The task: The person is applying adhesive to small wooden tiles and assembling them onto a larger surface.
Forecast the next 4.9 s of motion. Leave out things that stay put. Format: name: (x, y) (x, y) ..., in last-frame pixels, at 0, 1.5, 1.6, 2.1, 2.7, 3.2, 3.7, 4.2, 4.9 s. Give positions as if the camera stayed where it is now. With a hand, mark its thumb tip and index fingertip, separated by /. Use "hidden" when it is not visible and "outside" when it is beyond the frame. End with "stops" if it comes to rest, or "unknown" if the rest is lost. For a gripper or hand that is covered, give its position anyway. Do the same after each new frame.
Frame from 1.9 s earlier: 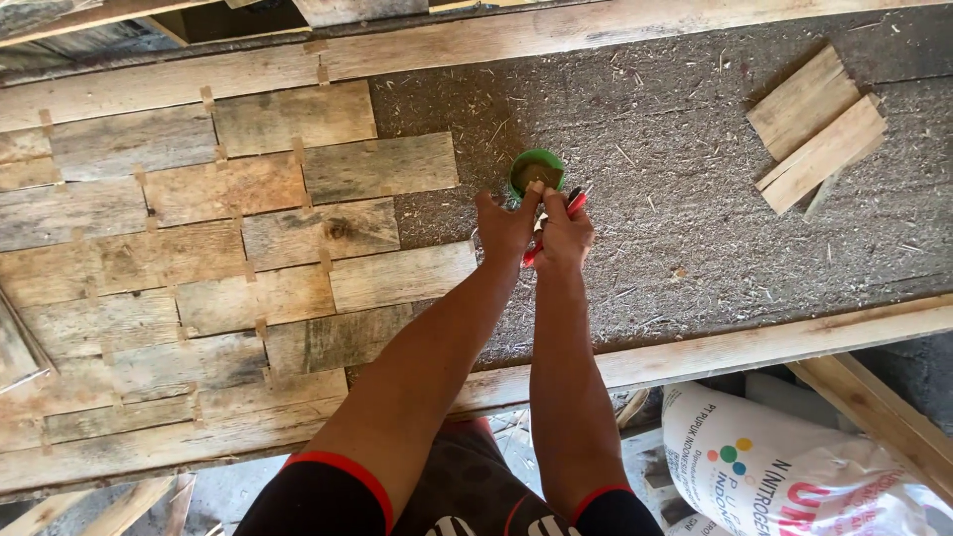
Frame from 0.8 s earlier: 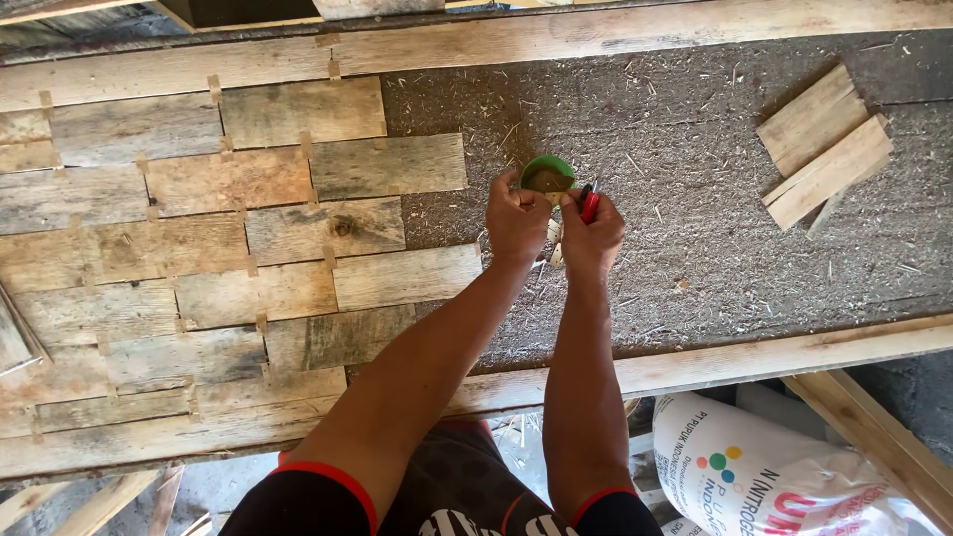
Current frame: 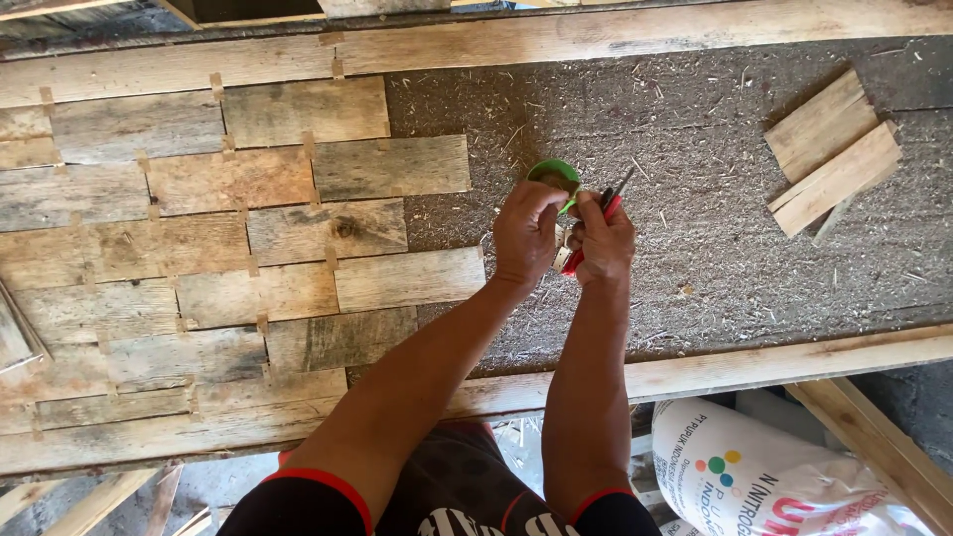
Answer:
red utility knife: (597, 222) (599, 209) (596, 207) (597, 205) (595, 205) (551, 232) (378, 299) (145, 397) (67, 430)
small strip of brown paper tape: (567, 204) (561, 203) (560, 203) (558, 201) (555, 207) (518, 221) (394, 278) (219, 346) (150, 383)
left hand: (557, 200)/(564, 195) (553, 203)/(529, 178) (552, 201)/(529, 176) (546, 201)/(522, 175) (547, 202)/(526, 178) (494, 235)/(467, 213) (326, 329)/(298, 313) (128, 474)/(112, 473) (109, 476)/(69, 472)
right hand: (587, 193)/(582, 198) (578, 195)/(593, 184) (576, 194)/(590, 183) (595, 196)/(599, 187) (563, 195)/(583, 188) (533, 219)/(537, 226) (352, 304)/(381, 310) (129, 409)/(150, 402) (62, 447)/(71, 426)

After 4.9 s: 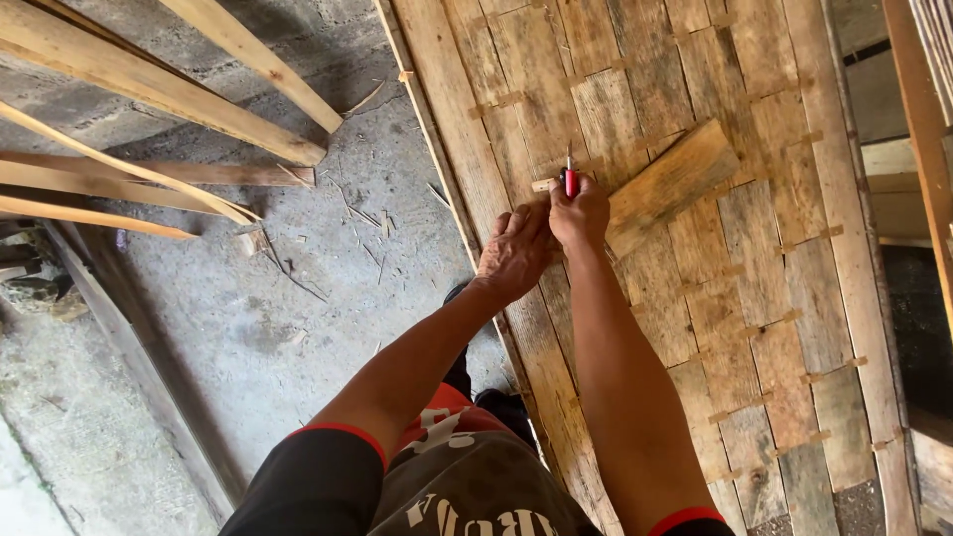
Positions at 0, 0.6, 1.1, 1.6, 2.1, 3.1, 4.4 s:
red utility knife: (569, 182) (562, 180) (566, 175) (569, 172) (629, 239) (644, 367) (588, 122)
small strip of brown paper tape: (545, 185) (539, 182) (542, 175) (543, 169) (574, 168) (574, 168) hidden
left hand: (559, 257)/(553, 213) (559, 254)/(558, 210) (559, 251)/(559, 205) (557, 249)/(558, 203) (527, 196)/(544, 165) (616, 141)/(608, 90) (534, 232)/(512, 175)
right hand: (552, 179)/(567, 180) (550, 181)/(562, 189) (541, 180)/(566, 176) (545, 175)/(571, 175) (612, 218)/(625, 231) (647, 343)/(648, 339) (579, 115)/(583, 118)

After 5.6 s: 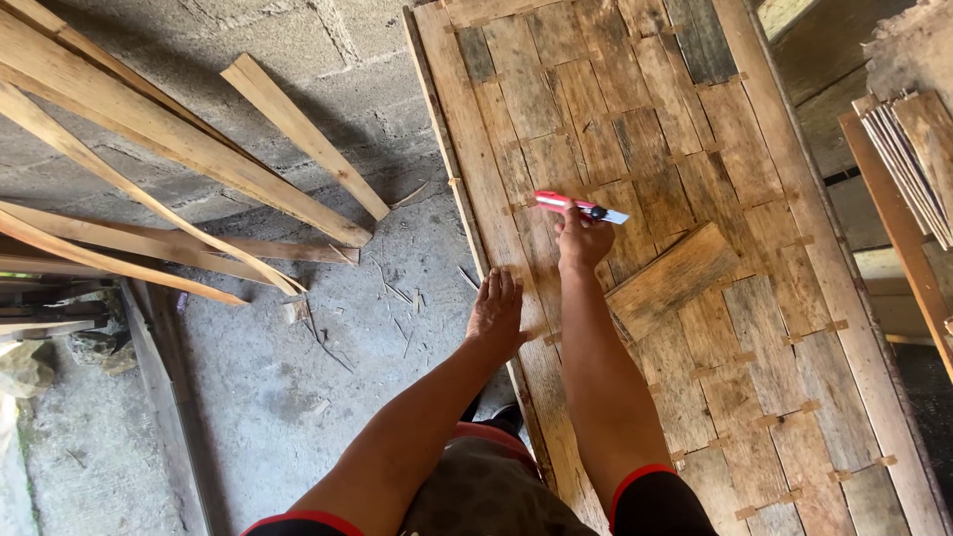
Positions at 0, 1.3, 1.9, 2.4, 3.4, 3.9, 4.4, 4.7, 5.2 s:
red utility knife: (579, 207) (556, 210) (553, 212) (558, 209) (554, 212) (552, 215) stops
right hand: (574, 199)/(579, 207) (550, 202)/(553, 211) (544, 205)/(546, 213) (549, 203)/(552, 212) (543, 207)/(546, 213) (543, 206)/(544, 217) (543, 207)/(546, 213) (541, 206)/(543, 216) (537, 210)/(541, 224)

